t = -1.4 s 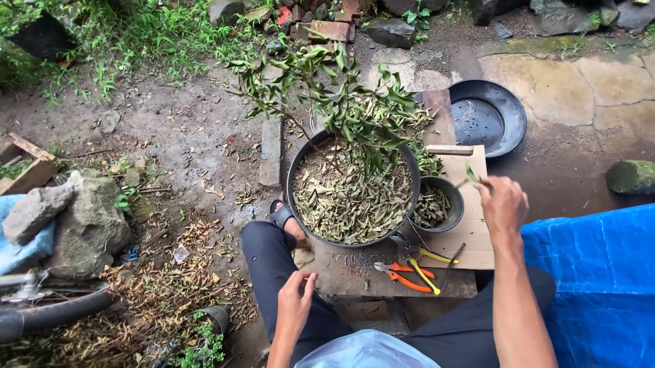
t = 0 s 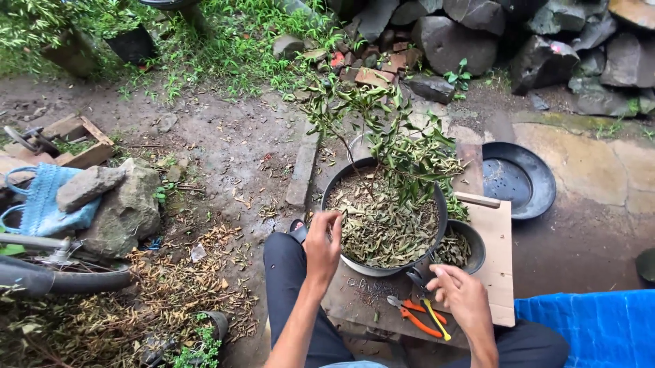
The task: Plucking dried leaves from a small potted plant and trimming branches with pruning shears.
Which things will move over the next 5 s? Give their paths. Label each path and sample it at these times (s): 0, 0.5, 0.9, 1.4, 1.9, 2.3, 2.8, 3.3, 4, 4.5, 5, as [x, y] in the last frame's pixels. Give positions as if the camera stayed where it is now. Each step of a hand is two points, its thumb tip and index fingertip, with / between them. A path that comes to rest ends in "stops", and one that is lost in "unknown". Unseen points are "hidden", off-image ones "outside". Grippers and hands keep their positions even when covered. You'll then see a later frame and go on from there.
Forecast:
thin metal wire: [422, 274] hidden hidden hidden hidden [533, 120] [492, 148] [459, 170] [430, 205] [401, 287] [360, 216]
left hand: [340, 221]/[341, 216] [326, 185]/[331, 183] [318, 208]/[323, 199] [349, 205]/[348, 205] [355, 211]/[355, 207] [359, 208]/[359, 206] [358, 210]/[359, 209] [364, 210]/[364, 206] [359, 212]/[357, 211] [360, 211]/[354, 214] [358, 209]/[361, 206]

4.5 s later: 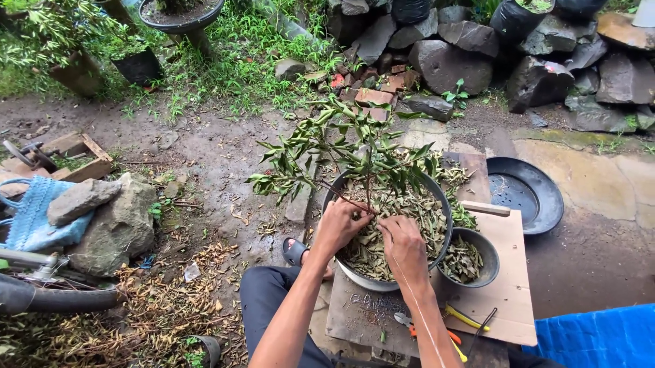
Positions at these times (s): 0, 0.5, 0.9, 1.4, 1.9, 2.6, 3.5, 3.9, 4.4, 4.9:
thin metal wire: [414, 302] [367, 223] [284, 296] [369, 216] [369, 215] [373, 214] [369, 215] hidden hidden hidden
left hand: [366, 219]/[360, 222] [365, 218]/[368, 215] [370, 222]/[372, 218] [369, 232]/[369, 220] [369, 221]/[371, 221] [365, 215]/[370, 216] [357, 198]/[367, 214] [356, 215]/[360, 219] [357, 213]/[362, 214] [360, 206]/[364, 218]
right hand: [381, 227]/[380, 225] [368, 228]/[373, 226] [367, 226]/[371, 223] [370, 224]/[371, 222] [372, 222]/[371, 219] [375, 223]/[375, 216] [373, 220]/[376, 214] [331, 197]/[339, 179] [331, 191]/[332, 188] [345, 194]/[323, 188]

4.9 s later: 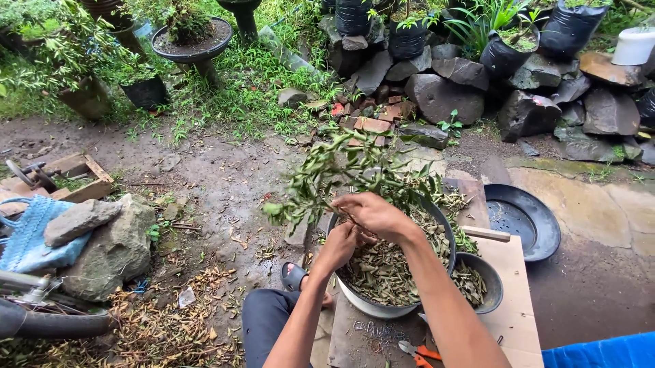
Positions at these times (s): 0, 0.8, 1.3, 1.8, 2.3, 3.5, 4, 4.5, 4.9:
thin metal wire: hidden hidden hidden [431, 271] [362, 247] hidden hidden hidden hidden
left hand: [363, 229]/[366, 241] [375, 233]/[374, 240] [374, 230]/[377, 242] [371, 232]/[375, 242] [368, 234]/[373, 235] [362, 244]/[360, 240] [363, 235]/[371, 238] stops
right hand: [351, 215]/[329, 209] [345, 201]/[345, 200] [362, 202]/[365, 198] [386, 236]/[384, 233] [359, 268]/[360, 259] [343, 226]/[340, 217] [363, 234]/[356, 221] [353, 226]/[353, 216] [355, 221]/[345, 206]

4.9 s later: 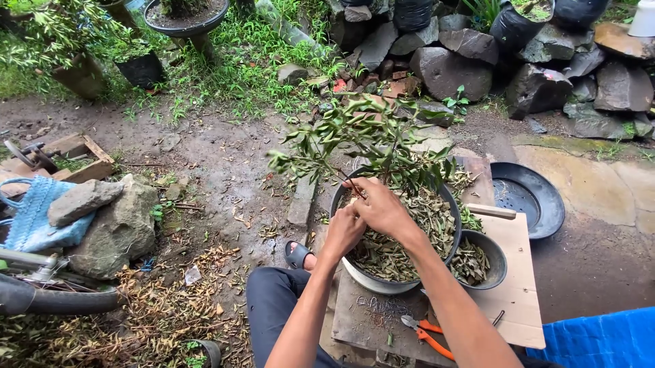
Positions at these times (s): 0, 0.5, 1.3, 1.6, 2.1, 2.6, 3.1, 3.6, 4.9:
thin metal wire: hidden [368, 151] hidden hidden hidden hidden hidden hidden [345, 221]
leafy sprig: hidden hidden hidden hidden hidden hidden [373, 140] [419, 170] hidden
left hand: [370, 217]/[367, 225] [373, 213]/[375, 221] [378, 205]/[379, 222] [377, 205]/[378, 220] [373, 207]/[376, 219] [372, 208]/[374, 221] [371, 208]/[375, 219] [370, 206]/[376, 219] [371, 207]/[375, 206]
right hand: [361, 200]/[349, 184] [360, 181]/[361, 168] [361, 186]/[358, 184] [366, 186]/[366, 185] [374, 178]/[370, 179] [364, 182]/[367, 178] [348, 165]/[357, 167] [386, 196]/[384, 197] [425, 200]/[440, 191]

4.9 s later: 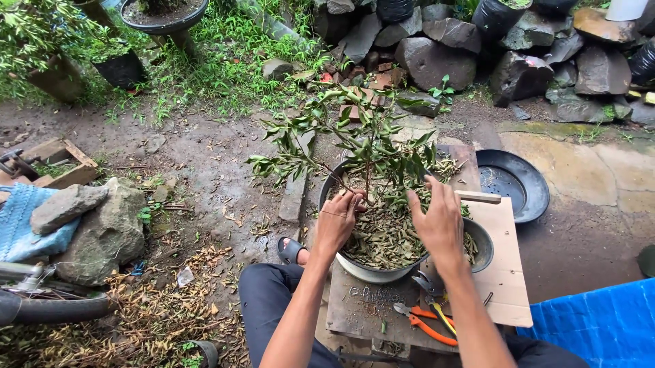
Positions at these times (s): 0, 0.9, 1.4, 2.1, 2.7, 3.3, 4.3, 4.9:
thin metal wire: [334, 214] [334, 215] [334, 211] [336, 208] [352, 202] [354, 202] [354, 199] [345, 196]
leafy sprig: hidden [472, 202] [454, 203] stops
left hand: [359, 198]/[363, 197] [358, 196]/[364, 197] [358, 196]/[364, 198] [357, 197]/[365, 193] [350, 195]/[348, 192] [357, 208]/[349, 190] [348, 204]/[341, 187] [334, 194]/[332, 190]
right hand: [411, 188]/[426, 178] [468, 206]/[469, 196] [467, 197]/[480, 174] [363, 207]/[364, 196] [362, 204]/[369, 196] [374, 209]/[366, 198] [373, 206]/[365, 206] [376, 206]/[367, 209]

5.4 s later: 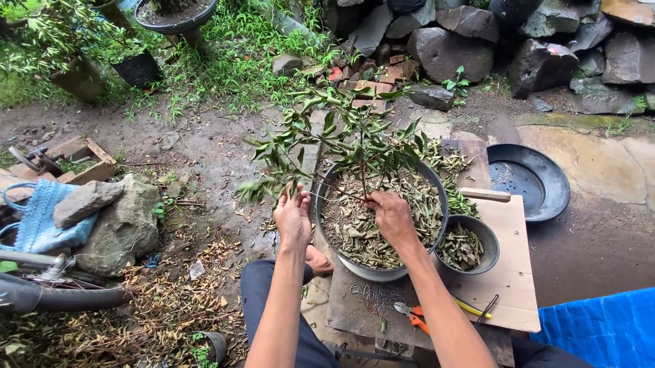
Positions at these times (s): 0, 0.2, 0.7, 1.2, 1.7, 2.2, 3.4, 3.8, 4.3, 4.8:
thin metal wire: [319, 195] [321, 192] [328, 179] [350, 193] [348, 190] [353, 194] stops
left hand: [293, 187]/[292, 186] [290, 183]/[293, 182] [307, 164]/[307, 154] [336, 192]/[340, 183] [336, 180]/[344, 177] [342, 191]/[344, 187] [347, 183]/[347, 185] [345, 185]/[346, 184] [341, 184]/[347, 189] [340, 182]/[348, 188]
right hand: [375, 203]/[364, 205] [374, 203]/[364, 205] [370, 203]/[365, 205] [375, 204]/[365, 206] [374, 204]/[365, 205] [374, 203]/[366, 205] [361, 184]/[369, 202] [367, 181]/[369, 207] stops

